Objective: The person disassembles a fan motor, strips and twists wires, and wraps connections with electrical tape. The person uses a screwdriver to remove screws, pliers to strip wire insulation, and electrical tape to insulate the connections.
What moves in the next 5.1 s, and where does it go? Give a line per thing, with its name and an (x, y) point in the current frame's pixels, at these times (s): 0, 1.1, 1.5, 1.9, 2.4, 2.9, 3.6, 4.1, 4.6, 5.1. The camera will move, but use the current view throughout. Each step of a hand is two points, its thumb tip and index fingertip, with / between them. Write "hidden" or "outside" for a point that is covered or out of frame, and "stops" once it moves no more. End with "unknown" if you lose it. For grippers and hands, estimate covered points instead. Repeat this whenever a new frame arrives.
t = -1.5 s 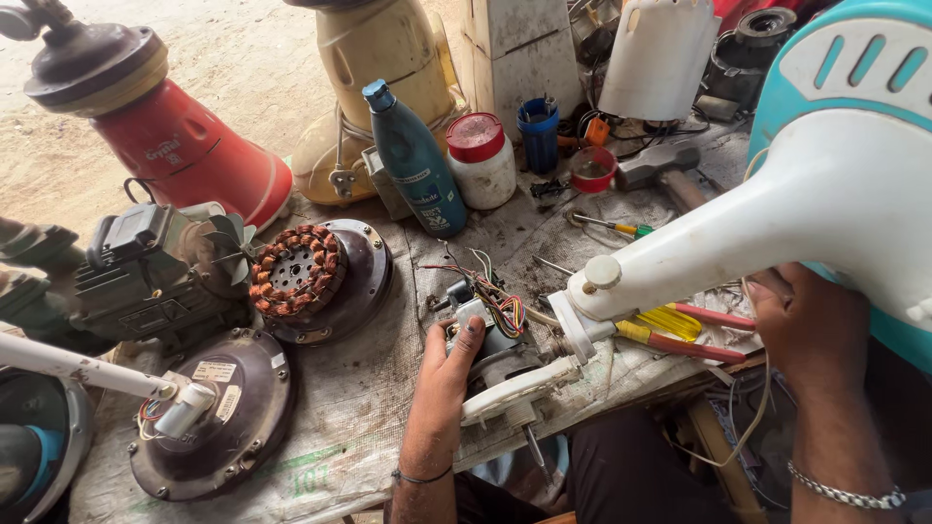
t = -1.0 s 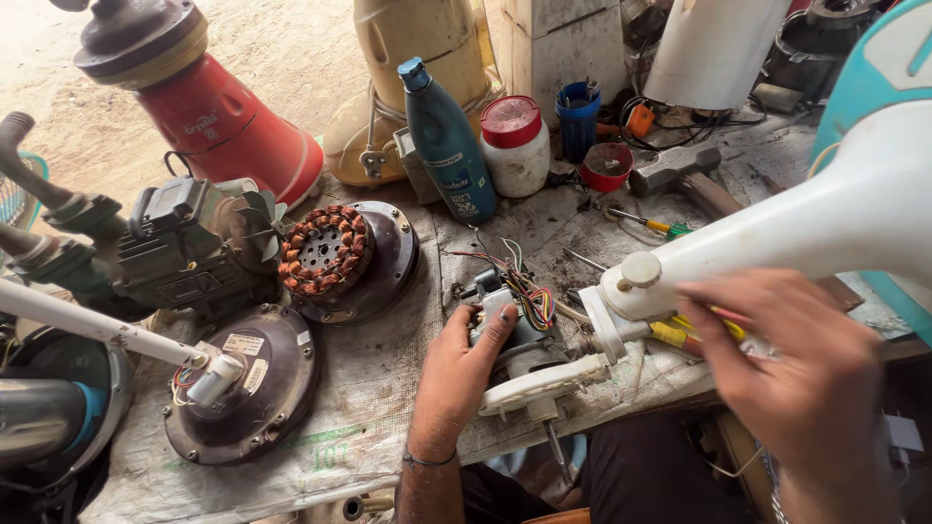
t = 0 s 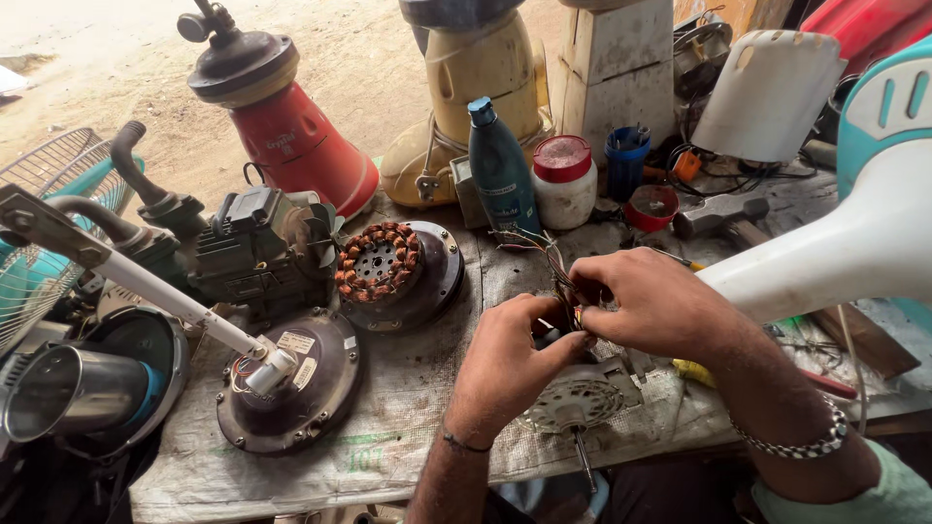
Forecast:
bunch of coloured motor wires: (565, 291) (598, 309) (600, 315) (600, 314) (585, 300) (579, 298) (581, 315) (586, 317) (576, 316) (576, 314)
left hand: (583, 341)/(570, 317) (588, 326)/(592, 310) (581, 322)/(586, 308) (580, 317)/(582, 305) (576, 311)/(583, 292) (570, 300)/(572, 286) (586, 299)/(593, 291) (590, 297)/(599, 286) (590, 295)/(597, 285) (580, 291)/(583, 284)
right hand: (583, 316)/(584, 298) (609, 313)/(597, 295) (643, 268)/(636, 280) (678, 315)/(641, 267) (599, 305)/(594, 277) (591, 298)/(583, 279) (618, 260)/(612, 249) (626, 285)/(607, 275) (593, 312)/(603, 291) (605, 289)/(612, 274)

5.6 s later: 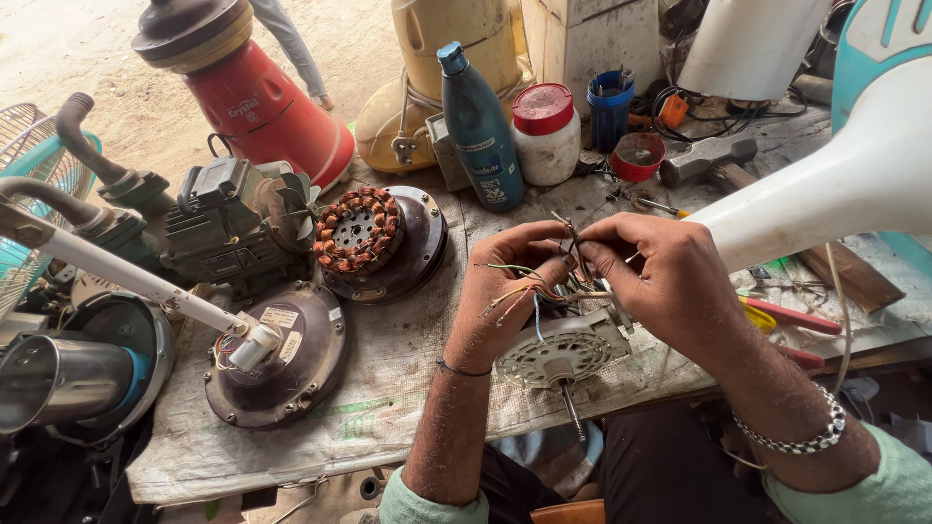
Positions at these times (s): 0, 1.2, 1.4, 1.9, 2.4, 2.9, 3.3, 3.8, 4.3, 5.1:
bunch of coloured motor wires: (561, 279) (578, 283) (577, 280) (577, 278) (582, 272) (584, 272) (580, 269) (568, 268) (558, 265) (548, 268)
left hand: (570, 264)/(570, 235) (584, 274)/(562, 207) (578, 258)/(557, 199) (573, 259)/(574, 242) (580, 261)/(583, 253) (576, 270)/(582, 256) (572, 261)/(578, 245) (540, 237)/(540, 230) (530, 245)/(536, 220) (513, 248)/(517, 238)
right hand: (587, 250)/(584, 234) (605, 240)/(616, 220) (610, 232)/(630, 213) (606, 231)/(623, 211) (617, 227)/(624, 204) (618, 218)/(620, 197) (609, 233)/(602, 201) (615, 215)/(615, 199) (583, 181)/(585, 169) (592, 241)/(593, 223)

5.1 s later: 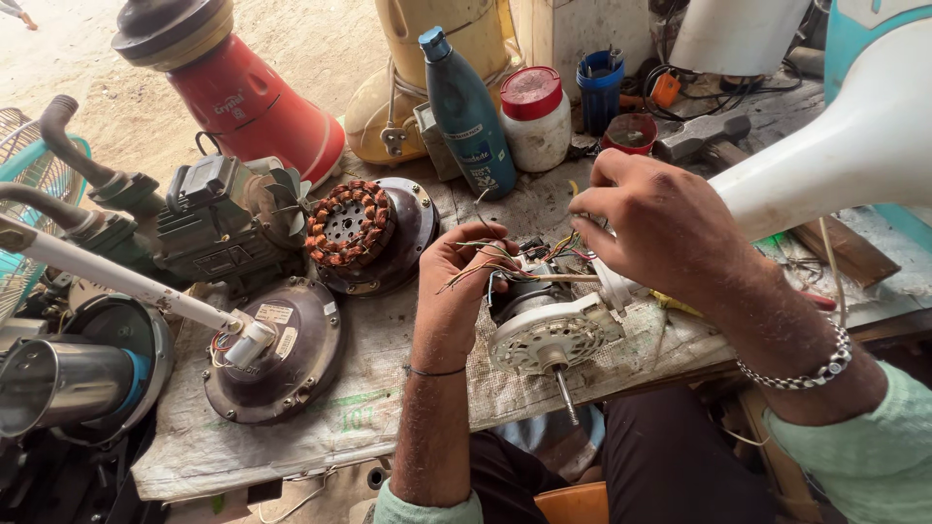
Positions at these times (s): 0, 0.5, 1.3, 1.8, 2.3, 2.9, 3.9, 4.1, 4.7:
bunch of coloured motor wires: (536, 259) (535, 258) (546, 263) (551, 264) (545, 265) (528, 268) (521, 272) (520, 270) (522, 263)
left hand: (500, 240)/(504, 230) (524, 243)/(528, 223) (542, 243)/(548, 235) (526, 245)/(530, 238) (538, 253)/(545, 232) (532, 245)/(536, 225) (516, 274)/(511, 253) (526, 269)/(516, 253) (530, 266)/(519, 254)
right hand: (579, 231)/(579, 213) (551, 229)/(529, 182) (572, 227)/(565, 218) (638, 104)/(643, 94) (549, 246)/(533, 225) (548, 274)/(540, 246) (534, 270)/(523, 243) (538, 261)/(543, 243) (527, 267)/(537, 245)

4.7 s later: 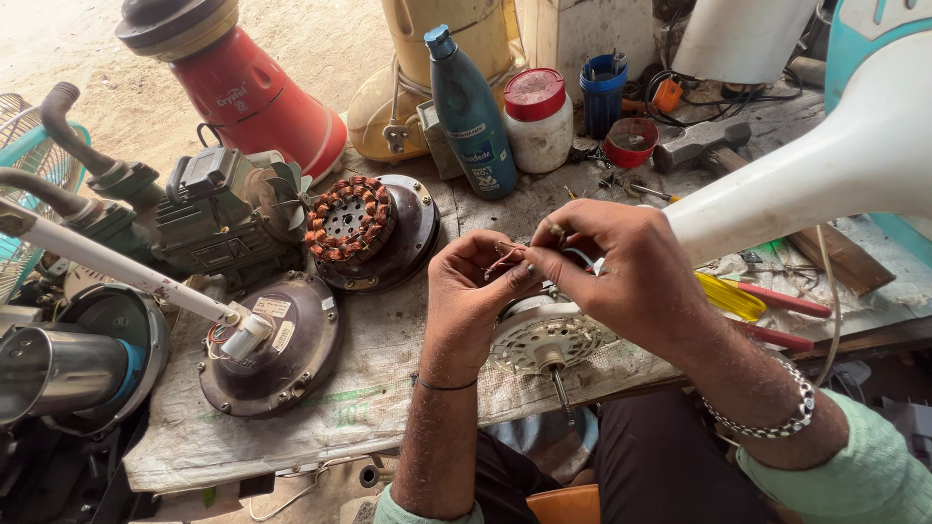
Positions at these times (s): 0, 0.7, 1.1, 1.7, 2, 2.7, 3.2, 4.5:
bunch of coloured motor wires: (521, 262) (558, 254) (567, 251) (567, 249) (571, 255) (585, 237) (573, 220) (568, 219)
pliers with red and yellow handles: (751, 313) (751, 313) (751, 313) (751, 313) (751, 313) (751, 313) (683, 307) (628, 304)
left hand: (529, 266)/(519, 253) (526, 256)/(512, 250) (550, 278)/(547, 243) (555, 281)/(569, 257) (566, 291)/(577, 276) (607, 287)/(593, 283) (594, 261)/(595, 246) (565, 272)/(578, 265)
right hand: (527, 266)/(537, 245) (579, 214)/(587, 209) (557, 220)/(583, 191) (589, 291)/(567, 255) (644, 275)/(637, 260) (738, 284)/(751, 261) (721, 341)/(729, 307) (684, 347)/(666, 293)

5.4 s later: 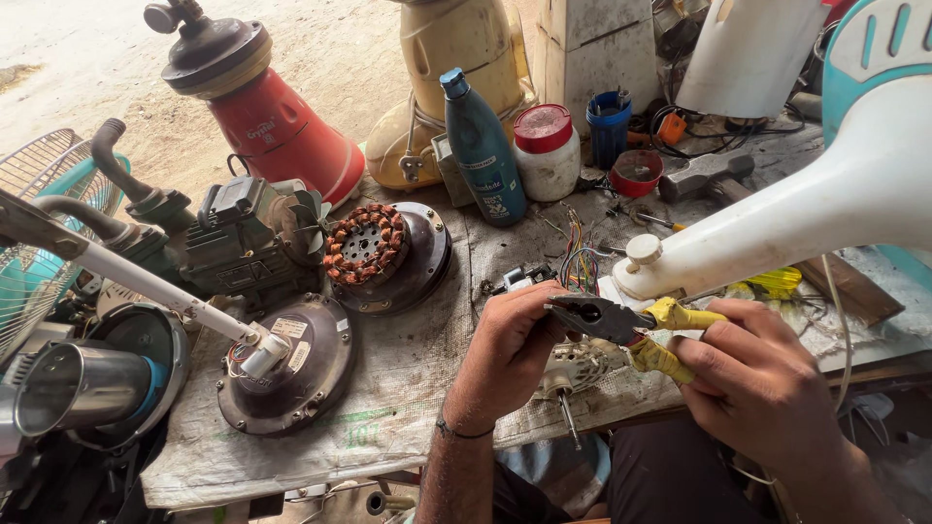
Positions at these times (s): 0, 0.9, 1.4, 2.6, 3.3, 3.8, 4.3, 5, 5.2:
bunch of coloured motor wires: (577, 265) (578, 240) (583, 257) (580, 247) (582, 252) (578, 256) (576, 260) (584, 255) (578, 249)
pliers with red and yellow handles: (648, 329) (629, 332) (678, 300) (644, 324) (631, 335) (699, 296) (745, 402) (748, 360) (751, 329)
left hand: (575, 321)/(585, 316) (575, 286)/(568, 316) (572, 282)/(595, 267) (582, 305)/(594, 294) (564, 305)/(585, 302) (565, 296)/(589, 291) (537, 264)/(532, 218) (563, 261)/(541, 211) (572, 264)/(540, 212)
right hand: (690, 367)/(678, 344) (668, 396)/(641, 356) (685, 384)/(689, 357) (679, 393)/(685, 348) (654, 411)/(649, 375) (723, 368)/(698, 348) (803, 466)/(772, 406) (647, 335)/(629, 281) (617, 302)/(580, 248)

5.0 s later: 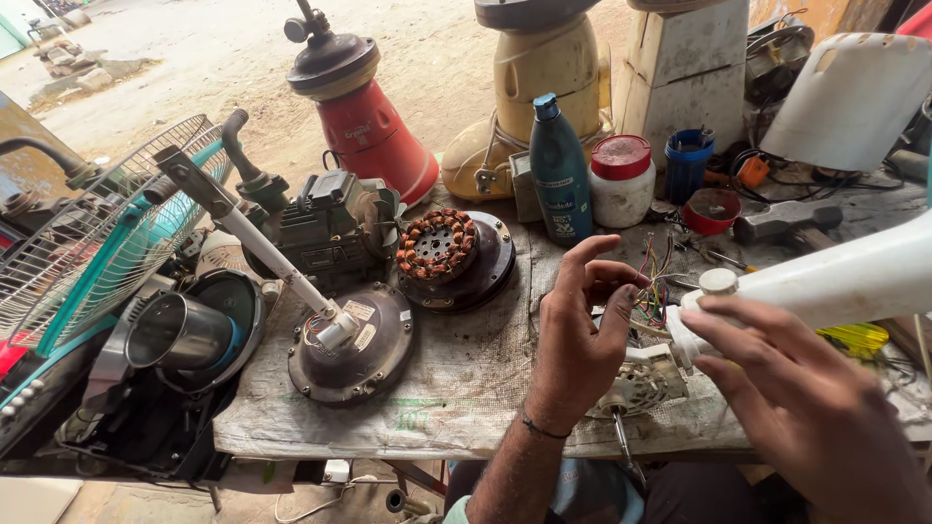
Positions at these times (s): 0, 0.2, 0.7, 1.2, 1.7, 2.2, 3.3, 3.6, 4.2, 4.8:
bunch of coloured motor wires: (652, 288) (647, 281) (643, 294) (613, 295) (620, 289) (641, 299) (642, 291) (646, 292) (649, 294) (658, 296)
pliers with red and yellow handles: (831, 421) (848, 384) stops
left hand: (629, 291)/(613, 239) (638, 295)/(612, 240) (613, 288)/(615, 279) (602, 286)/(604, 278) (604, 288)/(609, 277) (578, 276)/(583, 271) (645, 309)/(649, 296) (652, 320)/(660, 305) (649, 318)/(653, 310) (659, 330)/(667, 321)
right hand: (708, 379)/(695, 321) (680, 340)/(649, 280) (683, 296)/(690, 274) (623, 308)/(616, 278) (632, 334)/(620, 292) (688, 320)/(690, 297) (668, 318)/(672, 294) (672, 321)/(684, 311) (670, 324)/(677, 295) (678, 329)/(671, 334)

